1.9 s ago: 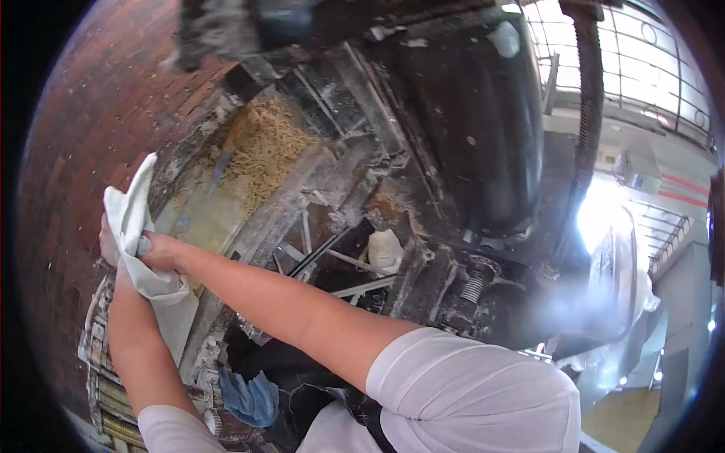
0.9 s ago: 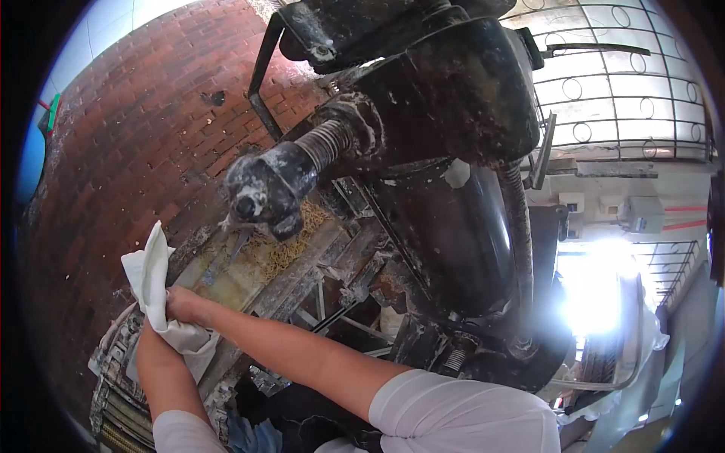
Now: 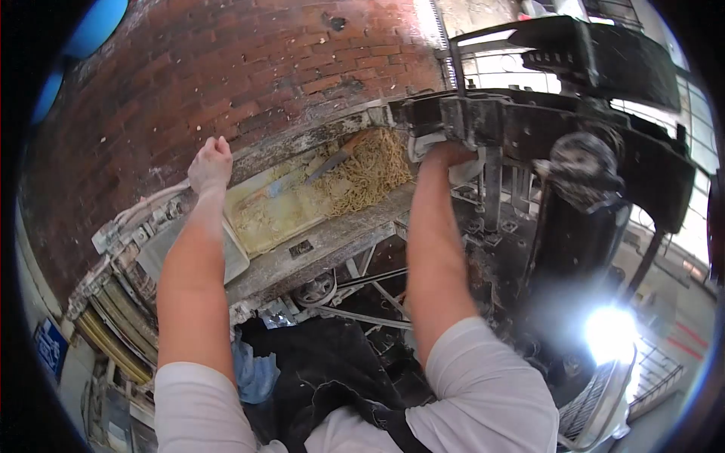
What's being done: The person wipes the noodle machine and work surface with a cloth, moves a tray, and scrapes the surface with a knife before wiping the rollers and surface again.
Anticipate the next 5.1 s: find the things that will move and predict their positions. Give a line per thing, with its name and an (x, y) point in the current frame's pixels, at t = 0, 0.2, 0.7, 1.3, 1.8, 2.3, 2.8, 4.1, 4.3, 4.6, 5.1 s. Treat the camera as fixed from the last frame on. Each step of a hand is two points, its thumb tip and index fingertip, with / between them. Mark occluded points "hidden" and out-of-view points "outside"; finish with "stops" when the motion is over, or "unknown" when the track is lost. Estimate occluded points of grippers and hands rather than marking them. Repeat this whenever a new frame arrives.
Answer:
white cloth: (436, 149) (426, 151) (439, 155) (441, 175) (457, 174) (449, 169) (425, 159) (431, 163) (435, 196) (425, 158) (426, 183)
right hand: (467, 136)/(467, 140) (434, 122)/(447, 122) (434, 143)/(441, 138) (452, 158)/(451, 161) (453, 161)/(452, 163) (458, 148)/(451, 147) (431, 113)/(435, 107) (440, 140)/(442, 136) (441, 168)/(442, 166) (434, 169)/(440, 167) (444, 163)/(449, 163)

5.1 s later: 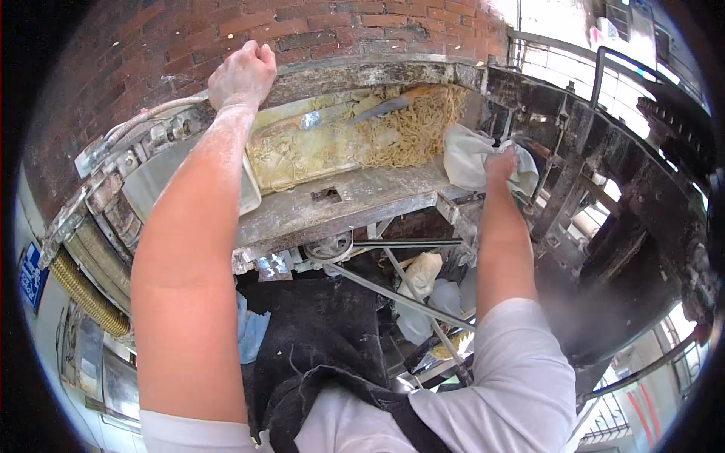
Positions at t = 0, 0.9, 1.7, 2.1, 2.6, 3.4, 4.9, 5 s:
white cloth: (476, 160) (313, 93) (288, 130) stops
white plastic tray: (153, 183) (153, 183) (197, 232) (207, 374) (115, 265) (117, 297) hidden hidden
yellowish plastic tray: (306, 147) (306, 147) (306, 147) (304, 146) (303, 144) (251, 225) (107, 342) (106, 343)
left hand: (265, 44)/(254, 54) (236, 107)/(234, 90) (71, 339)/(67, 326) (152, 338)/(132, 315) (108, 362)/(97, 350) (110, 357)/(99, 345) (97, 375)/(86, 359) (97, 374)/(86, 358)
right hand: (502, 147)/(506, 149) (331, 68)/(357, 56) (270, 210)/(278, 202) (378, 320)/(393, 293) (245, 183)/(238, 174) (218, 295)/(210, 290) (74, 312)/(64, 281) (74, 317)/(62, 286)

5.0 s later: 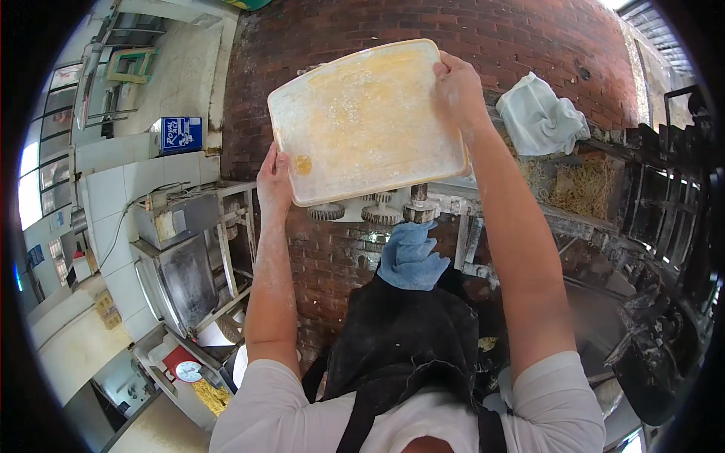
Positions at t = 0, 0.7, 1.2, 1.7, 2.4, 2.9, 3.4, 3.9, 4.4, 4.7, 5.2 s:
white cloth: (540, 117) (540, 117) (540, 117) (540, 117) (545, 119) (590, 195) (577, 153) (557, 175) (571, 169) (591, 184) (616, 171)
left hand: (283, 150)/(277, 142) (283, 146)/(277, 139) (284, 145)/(278, 133) (281, 144)/(282, 134) (306, 107)/(292, 90) (586, 158)/(585, 163) (580, 156)/(566, 125) (569, 162)/(552, 139) (573, 138)/(556, 119) (588, 159)/(587, 166) (538, 88)/(526, 88)
right hand: (434, 61)/(436, 52) (437, 61)/(439, 51) (457, 112)/(459, 97) (448, 137)/(457, 126) (549, 122)/(551, 112) (600, 214)/(592, 201) (603, 153)/(590, 138) (581, 175)/(565, 158) (575, 174)/(576, 165) (575, 184)/(583, 175) (608, 178)/(620, 172)

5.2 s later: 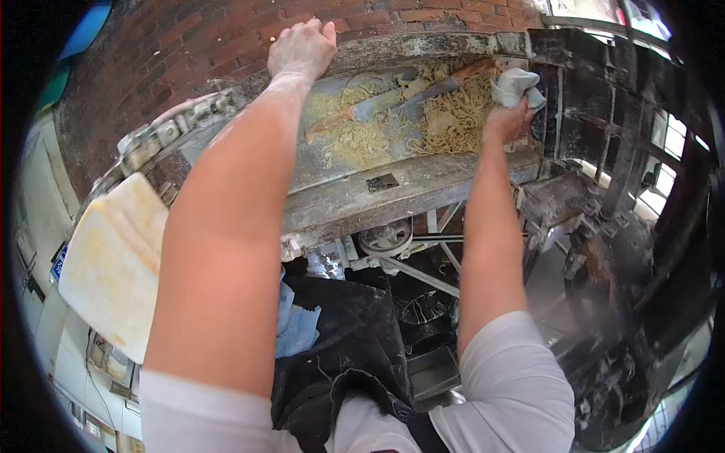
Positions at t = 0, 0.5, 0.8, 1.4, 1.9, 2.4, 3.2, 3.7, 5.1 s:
white cloth: (517, 88) (515, 81) (498, 77) (505, 81) (441, 86) (506, 87) (395, 89) (499, 86) (472, 86)
pile of noodle scraps: (455, 117) (455, 117) (446, 118) (412, 95) (380, 112) (364, 110) (343, 118) stops
right hand: (506, 103)/(525, 89) (508, 82)/(515, 78) (479, 76)/(488, 67) (498, 84)/(506, 80) (422, 96)/(430, 82) (497, 99)/(507, 89) (413, 123)/(403, 89) (500, 103)/(505, 90) (473, 100)/(491, 87)

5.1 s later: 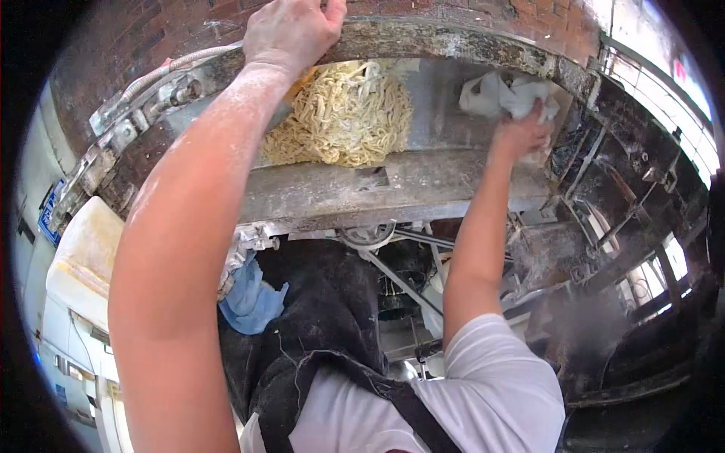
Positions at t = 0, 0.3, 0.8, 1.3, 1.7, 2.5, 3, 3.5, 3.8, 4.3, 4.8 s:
white cloth: (505, 96) (547, 102) (452, 109) (408, 101) (502, 86) (367, 75) (353, 93) (389, 90) (494, 112) (456, 102) (537, 120)
pile of noodle scraps: (342, 113) (342, 113) (342, 113) (326, 117) (340, 115) (316, 121) (307, 124) (316, 122) stops
right hand: (501, 111)/(527, 103) (533, 103)/(552, 93) (474, 110)/(491, 96) (417, 120)/(444, 102) (496, 77)/(518, 75) (353, 75)/(375, 67) (355, 126)/(363, 91) (374, 77)/(396, 64) (490, 99)/(508, 91) (447, 106)/(478, 80) (529, 111)/(551, 119)

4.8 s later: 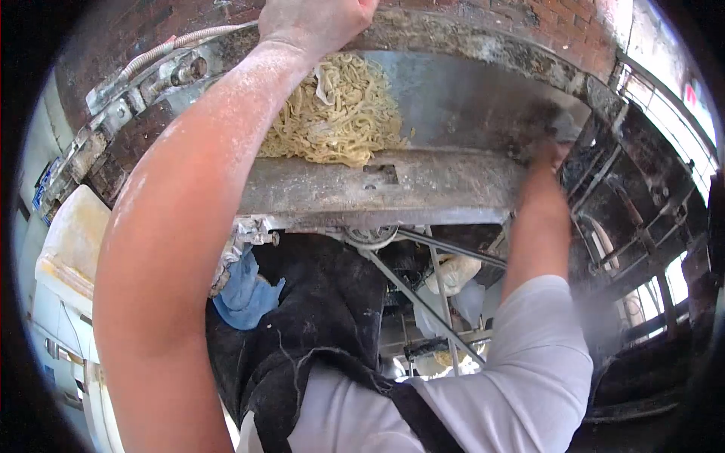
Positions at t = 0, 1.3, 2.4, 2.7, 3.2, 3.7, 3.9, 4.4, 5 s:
white cloth: (549, 130) (494, 113) (343, 250) (467, 219) (469, 220) (472, 218) stops
orange-handled knife: hidden hidden hidden (219, 146) (253, 72) (309, 405) (448, 204) (466, 154) (463, 180)
left hand: outside outside (353, 46)/(357, 16) (301, 136)/(293, 124) (257, 78)/(243, 57) (328, 296)/(286, 274) (418, 143)/(408, 128) (443, 147)/(457, 138) (222, 97)/(213, 90)
right hand: (543, 121)/(563, 131) (492, 106)/(517, 95) (349, 263)/(362, 244) (448, 213)/(490, 213) (443, 218)/(489, 215) stops

